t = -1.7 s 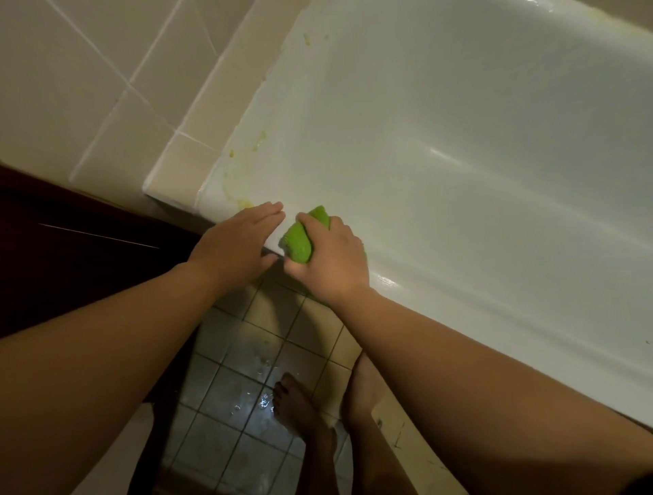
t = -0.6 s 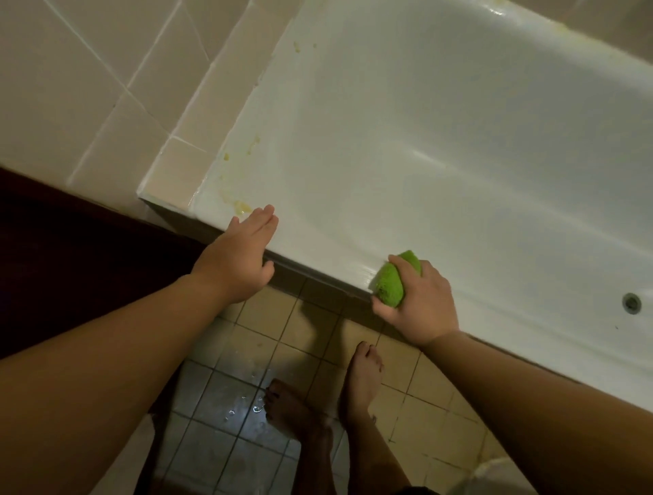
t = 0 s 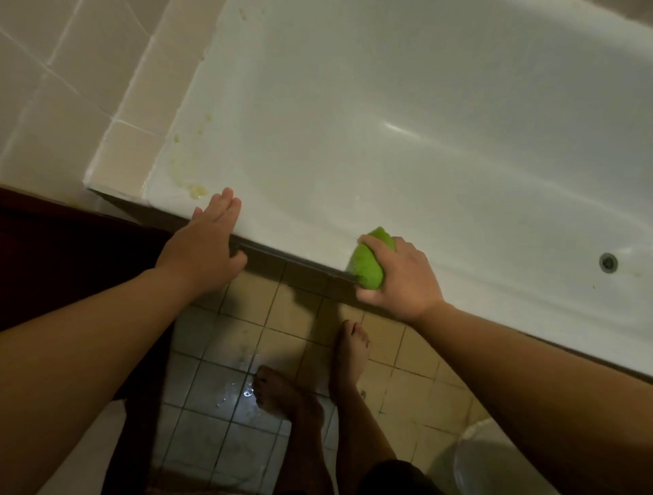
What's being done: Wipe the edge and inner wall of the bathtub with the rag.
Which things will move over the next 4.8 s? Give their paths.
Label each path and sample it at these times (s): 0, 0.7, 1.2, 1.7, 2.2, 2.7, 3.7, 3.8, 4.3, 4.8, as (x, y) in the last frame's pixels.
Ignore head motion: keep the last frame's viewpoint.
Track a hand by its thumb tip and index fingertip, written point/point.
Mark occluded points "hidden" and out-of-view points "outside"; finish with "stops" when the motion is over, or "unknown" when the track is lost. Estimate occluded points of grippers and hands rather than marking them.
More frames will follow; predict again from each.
green rag: (373, 259) (304, 237) (390, 265) (396, 269) (348, 252) (383, 266) (384, 271) (423, 286) (354, 261) (308, 242)
left hand: (241, 254)/(236, 197) (244, 247)/(238, 196) (268, 235)/(258, 190) (261, 233)/(257, 189) (263, 235)/(257, 189) (263, 238)/(258, 192) (263, 237)/(257, 193) (264, 237)/(257, 193) stops
right hand: (357, 290)/(363, 240) (293, 272)/(299, 219) (364, 285)/(388, 243) (377, 298)/(388, 248) (331, 278)/(359, 214) (370, 282)/(386, 261) (372, 293)/(381, 254) (407, 305)/(418, 265) (342, 290)/(349, 244) (293, 269)/(304, 222)

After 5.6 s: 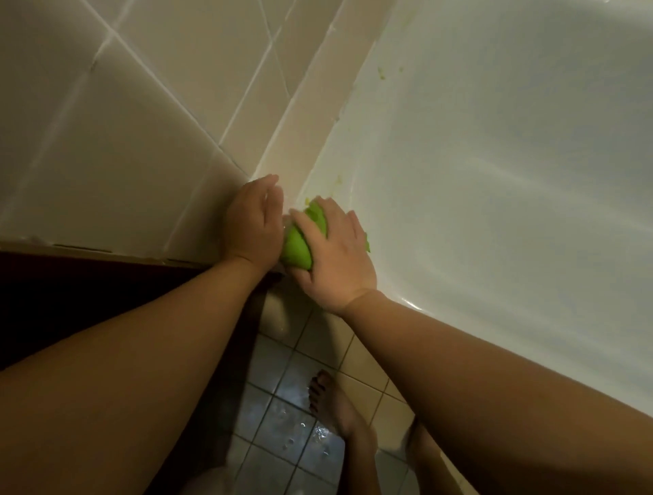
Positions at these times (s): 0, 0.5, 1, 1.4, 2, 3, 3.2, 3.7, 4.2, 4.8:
green rag: (308, 238) (306, 261) (315, 262) (290, 222) (297, 253) (356, 285) (317, 240) (318, 213) (319, 159) (332, 141)
left hand: (274, 190)/(275, 183) (261, 189)/(272, 185) (258, 200)/(268, 194) (255, 211)/(270, 202) (260, 224)/(272, 214) (276, 237)/(279, 222) (274, 235)/(277, 222) (288, 226)/(289, 205) (299, 191)/(289, 169) (317, 181)/(295, 154)
right hand: (287, 265)/(296, 212) (295, 297)/(283, 245) (311, 294)/(291, 242) (276, 246)/(273, 194) (286, 288)/(280, 232) (337, 316)/(351, 256) (295, 254)/(318, 204) (304, 217)/(309, 183) (312, 168)/(315, 137) (326, 155)/(316, 123)

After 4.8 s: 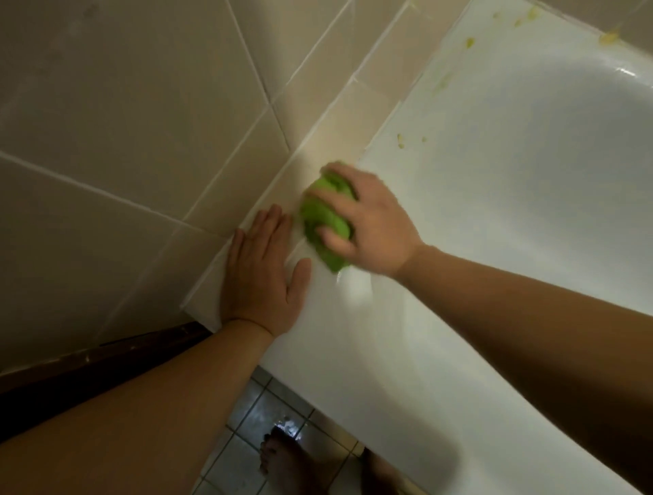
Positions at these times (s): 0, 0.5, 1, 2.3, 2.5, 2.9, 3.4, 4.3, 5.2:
green rag: (329, 211) (362, 166) (387, 136) (399, 119) (433, 82) (458, 48) (482, 27) (469, 36) (523, 27)
left hand: (302, 257)/(285, 217) (309, 245)/(294, 203) (318, 233)/(297, 193) (385, 208)/(351, 142) (387, 202)/(356, 138) (396, 188)/(371, 123) (412, 168)/(398, 100) (421, 150)/(386, 84) (438, 137)/(421, 72)
right hand: (319, 226)/(314, 187) (347, 178)/(353, 138) (375, 139)/(384, 108) (382, 130)/(385, 91) (419, 89)/(425, 56) (448, 54)/(448, 24) (464, 31)/outside (449, 41)/(456, 9) (507, 29)/outside

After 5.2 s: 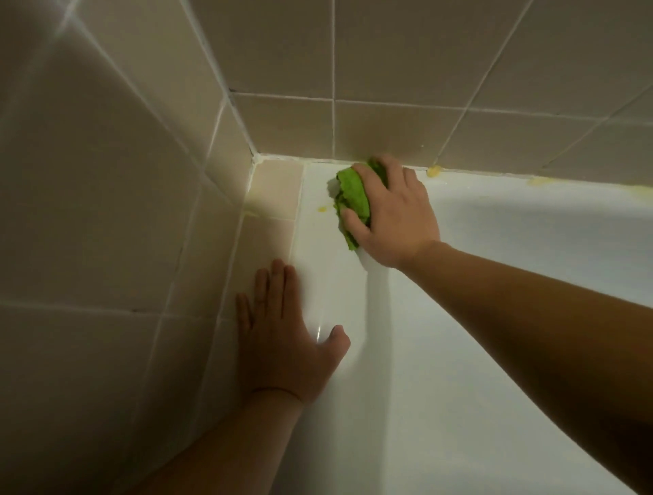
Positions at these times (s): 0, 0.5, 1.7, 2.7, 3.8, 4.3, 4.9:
green rag: (357, 198) (331, 195) (391, 182) (335, 191) (410, 185) (379, 188) (390, 192)
left hand: (335, 330)/(287, 270) (338, 315)/(293, 255) (337, 295)/(291, 241) (349, 283)/(291, 223) (352, 282)/(298, 224) (352, 272)/(308, 215) (356, 268)/(308, 212)
right hand: (343, 207)/(357, 167) (326, 189)/(330, 162) (381, 187)/(404, 166) (328, 198)/(328, 169) (410, 197)/(419, 175) (384, 186)/(391, 179) (392, 188)/(401, 179)

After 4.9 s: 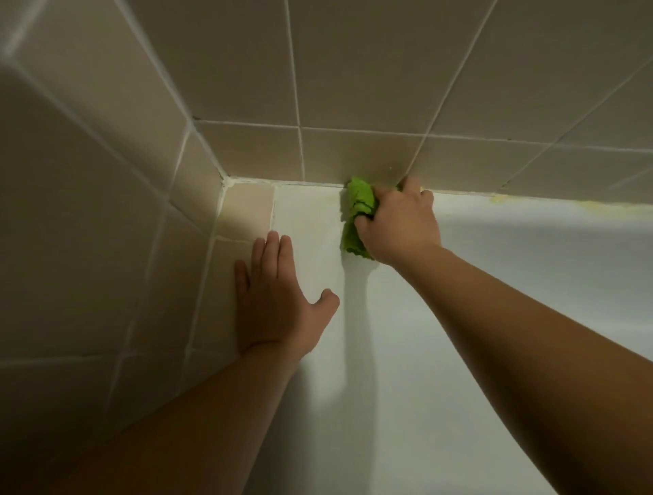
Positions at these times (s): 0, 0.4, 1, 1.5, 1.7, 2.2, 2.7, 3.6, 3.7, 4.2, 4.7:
green rag: (361, 212) (354, 221) (355, 204) (423, 203) (463, 204) (465, 203) (487, 200) (530, 201) (511, 200) (547, 246) (565, 203)
left hand: (330, 289)/(280, 234) (328, 293)/(281, 237) (329, 275)/(300, 228) (342, 260)/(333, 212) (351, 249)/(345, 204) (360, 239)/(357, 194) (364, 235)/(366, 194) (401, 226)/(429, 199) (409, 224)/(437, 200) (432, 226)/(462, 208) (453, 226)/(488, 212)
right hand: (362, 209)/(371, 199) (355, 219)/(362, 206) (363, 208)/(368, 188) (422, 226)/(417, 194) (458, 229)/(458, 190) (452, 232)/(473, 189) (462, 198)/(506, 193) (510, 211)/(538, 191) (493, 212)/(516, 189) (522, 253)/(562, 237) (539, 211)/(577, 193)

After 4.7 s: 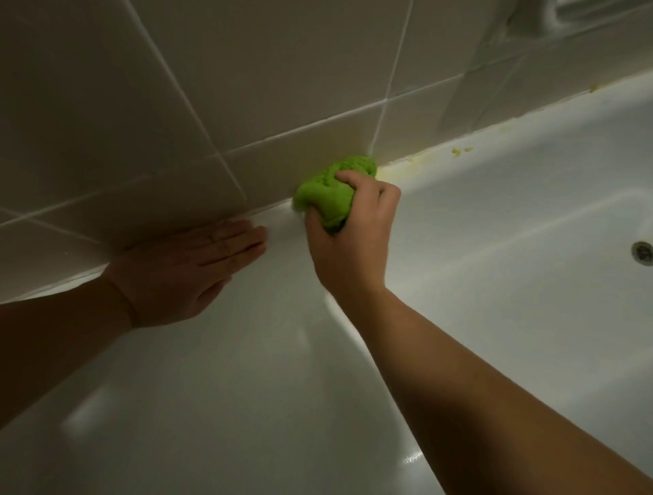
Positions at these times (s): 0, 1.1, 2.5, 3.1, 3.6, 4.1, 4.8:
green rag: (333, 191) (461, 151) (461, 148) (502, 137) (529, 129) (574, 111) (585, 104)
left hand: (230, 267)/(260, 234) (286, 246)/(318, 217) (364, 222)/(394, 194) (408, 203)/(438, 170) (440, 196)/(462, 162) (462, 193)/(482, 156) (491, 186)/(509, 148)
right hand: (309, 212)/(339, 174) (450, 157)/(475, 127) (444, 166)/(447, 149) (491, 149)/(488, 136) (517, 141)/(539, 117) (571, 116)/(556, 112) (592, 99)/(610, 76)

